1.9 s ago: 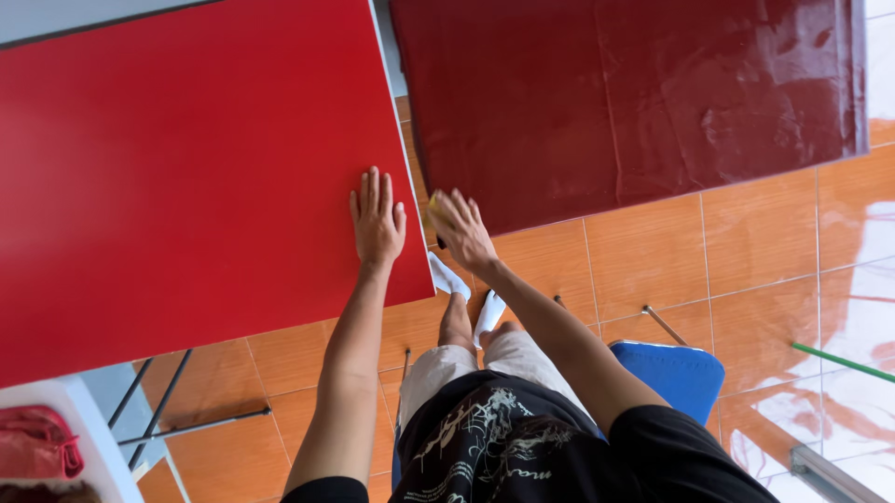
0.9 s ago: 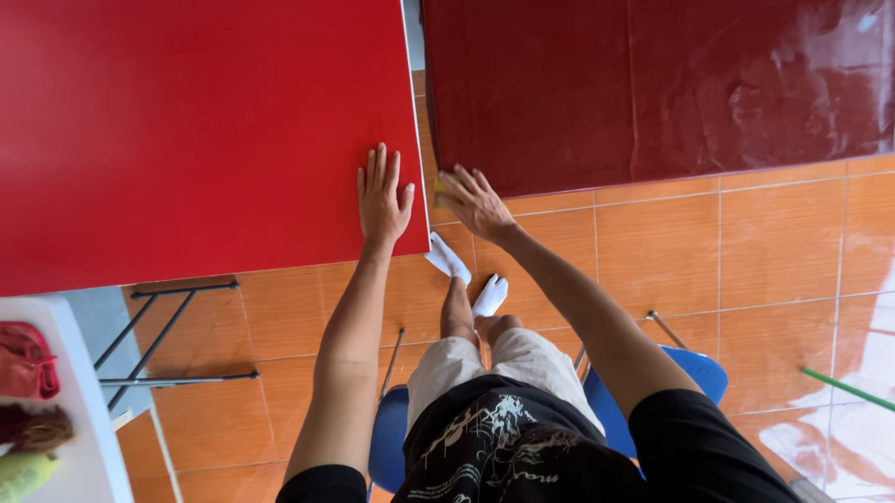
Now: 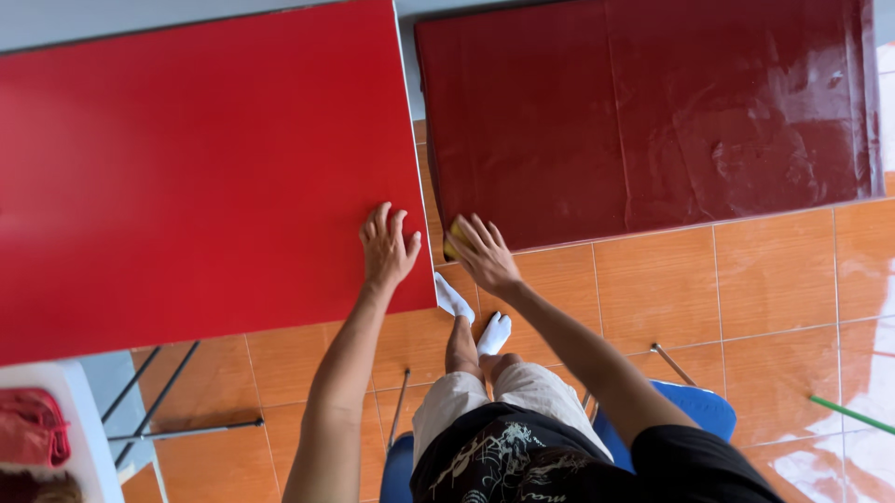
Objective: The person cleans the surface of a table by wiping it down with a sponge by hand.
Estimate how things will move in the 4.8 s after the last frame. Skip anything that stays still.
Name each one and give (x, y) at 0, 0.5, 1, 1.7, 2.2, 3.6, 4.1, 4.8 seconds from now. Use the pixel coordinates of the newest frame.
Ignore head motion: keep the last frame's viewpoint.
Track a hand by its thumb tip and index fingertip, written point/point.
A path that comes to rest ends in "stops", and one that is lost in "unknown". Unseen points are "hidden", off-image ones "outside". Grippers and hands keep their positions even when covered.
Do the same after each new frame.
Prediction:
yellow sponge: (459, 238) (443, 178) (468, 145) (450, 74) (463, 104) (530, 201) (516, 221) (565, 231)
left hand: (413, 233)/(399, 210) (382, 200)/(365, 182) (372, 197)/(352, 169) (361, 196)/(344, 169) (357, 194)/(341, 166) (471, 236)/(476, 211) (484, 243)/(478, 203) (488, 238)/(481, 205)
right hand: (456, 258)/(448, 234) (441, 192)/(440, 169) (460, 158)/(464, 131) (441, 92)/(446, 62) (465, 121)/(455, 94) (525, 212)/(528, 191) (513, 238)/(510, 214) (562, 241)/(560, 223)

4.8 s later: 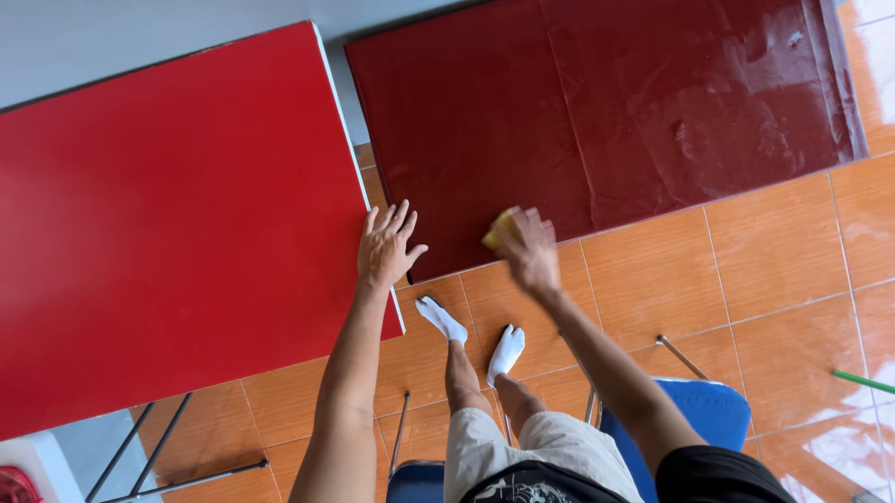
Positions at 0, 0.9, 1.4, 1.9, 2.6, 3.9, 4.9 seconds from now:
yellow sponge: (502, 231) (530, 144) (471, 228) (407, 149) (405, 125) (417, 48) (529, 88)
left hand: (426, 246)/(414, 212) (427, 250)/(414, 215) (412, 249)/(402, 216) (400, 250)/(388, 214) (401, 189)/(386, 157) (397, 187)/(383, 155) (401, 184)/(387, 149)
right hand: (500, 241)/(496, 223) (530, 156)/(528, 130) (475, 242)/(465, 222) (412, 164)/(396, 144) (410, 142)/(398, 116) (417, 71)/(415, 35) (529, 100)/(523, 78)

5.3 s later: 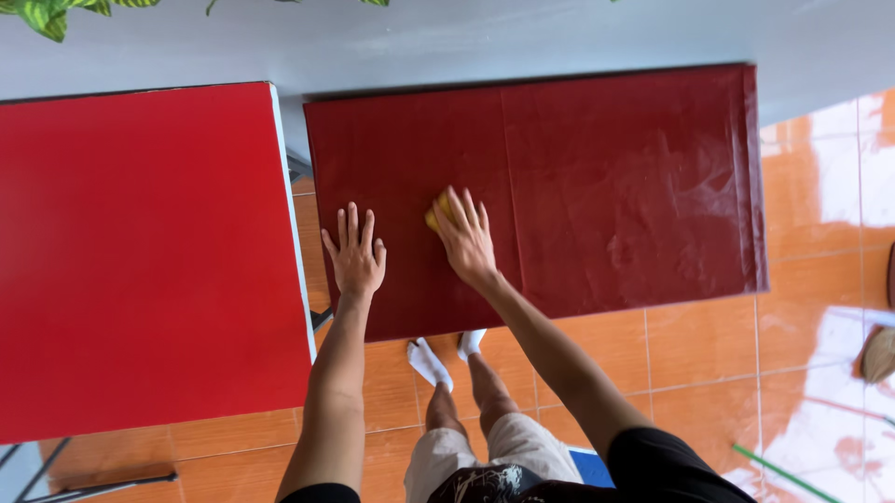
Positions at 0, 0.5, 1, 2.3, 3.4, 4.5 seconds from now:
yellow sponge: (442, 212) (473, 170) (517, 212) (559, 273) (524, 244) (581, 147)
left hand: (378, 240)/(369, 211) (380, 233)/(373, 208) (394, 241)/(385, 217) (416, 280)/(398, 246) (455, 250)/(434, 226) (456, 246)/(436, 222)
right hand: (446, 229)/(437, 204) (470, 184)/(473, 160) (507, 228)/(512, 203) (550, 284)/(557, 262) (518, 263)/(518, 237) (576, 160)/(578, 136)

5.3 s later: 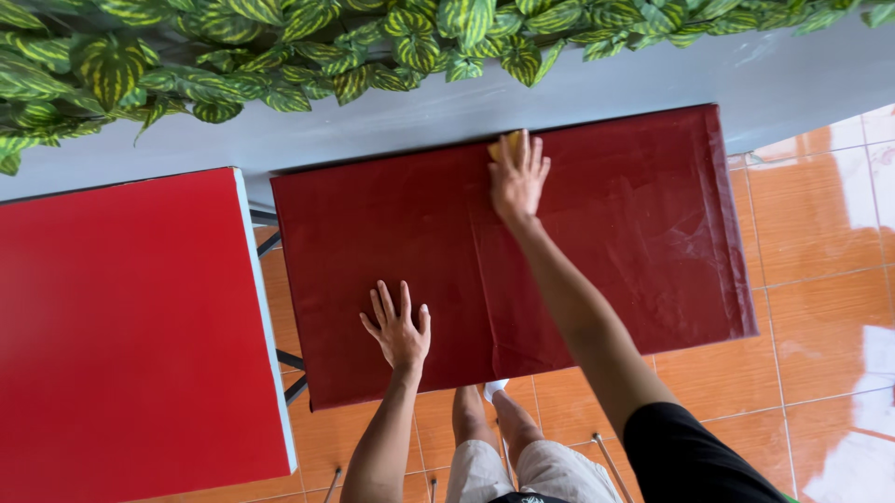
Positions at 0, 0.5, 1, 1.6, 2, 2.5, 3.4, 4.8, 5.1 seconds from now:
yellow sponge: (505, 148) (512, 213) (458, 253) (504, 250) (569, 295) (573, 336) (589, 271) (595, 262) (559, 270)
left hand: (422, 306)/(402, 282) (417, 303)/(399, 280) (414, 307)/(407, 284) (446, 301)/(424, 283) (447, 299)/(424, 282) (445, 300)/(423, 283) (445, 300)/(423, 282) (434, 277)/(417, 257) (443, 273)/(424, 250)
right hand: (496, 163)/(504, 135) (510, 228)/(509, 203) (459, 274)/(452, 248) (504, 265)/(506, 240) (563, 308)/(562, 286) (576, 348)/(568, 328) (582, 282)/(584, 262) (593, 282)/(598, 266) (548, 290)/(563, 264)

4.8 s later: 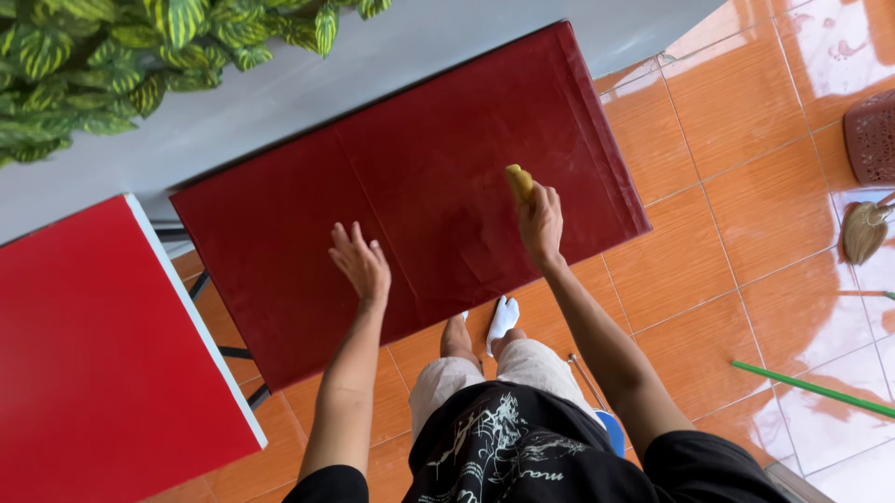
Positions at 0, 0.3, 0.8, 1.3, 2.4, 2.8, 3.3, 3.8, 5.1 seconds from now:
yellow sponge: (520, 183) (490, 200) (446, 186) (466, 124) (434, 147) (392, 110) (460, 55) (487, 100) (500, 158)
left hand: (374, 234)/(351, 217) (381, 228)/(358, 210) (390, 224)/(366, 206) (390, 223)/(365, 204) (382, 221)/(358, 200) (380, 221)/(357, 200) (371, 224)/(353, 202) (367, 217)/(360, 195) (393, 213)/(372, 193)
right hand: (523, 203)/(525, 187) (485, 221)/(491, 193) (449, 208)/(449, 176) (461, 146)/(463, 115) (443, 162)/(430, 150) (392, 130)/(390, 99) (449, 69)/(454, 41) (481, 121)/(479, 93) (502, 175)/(493, 154)

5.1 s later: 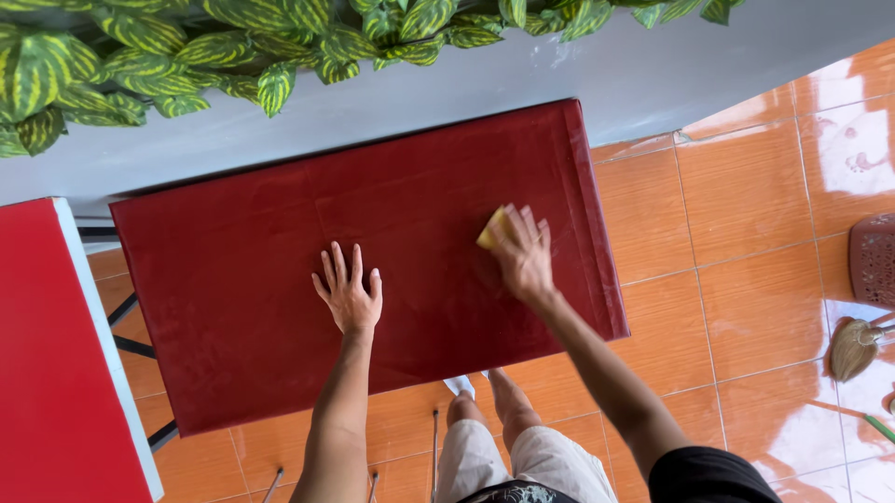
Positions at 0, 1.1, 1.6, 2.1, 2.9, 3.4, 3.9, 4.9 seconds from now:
yellow sponge: (495, 231) (475, 216) (516, 254) (462, 315) (493, 310) (445, 314) (552, 249) (550, 257)
left hand: (375, 270)/(356, 245) (382, 276)/(367, 250) (388, 282)/(384, 260) (394, 271)/(379, 252) (395, 271)/(379, 247) (395, 277)/(382, 250) (398, 281)/(384, 255) (385, 279)/(371, 252)
right hand: (495, 248)/(488, 225) (467, 226)/(473, 205) (509, 264)/(512, 242) (460, 329)/(454, 305) (487, 329)/(483, 307) (441, 331)/(436, 306) (535, 247)/(545, 218) (540, 285)/(532, 265)

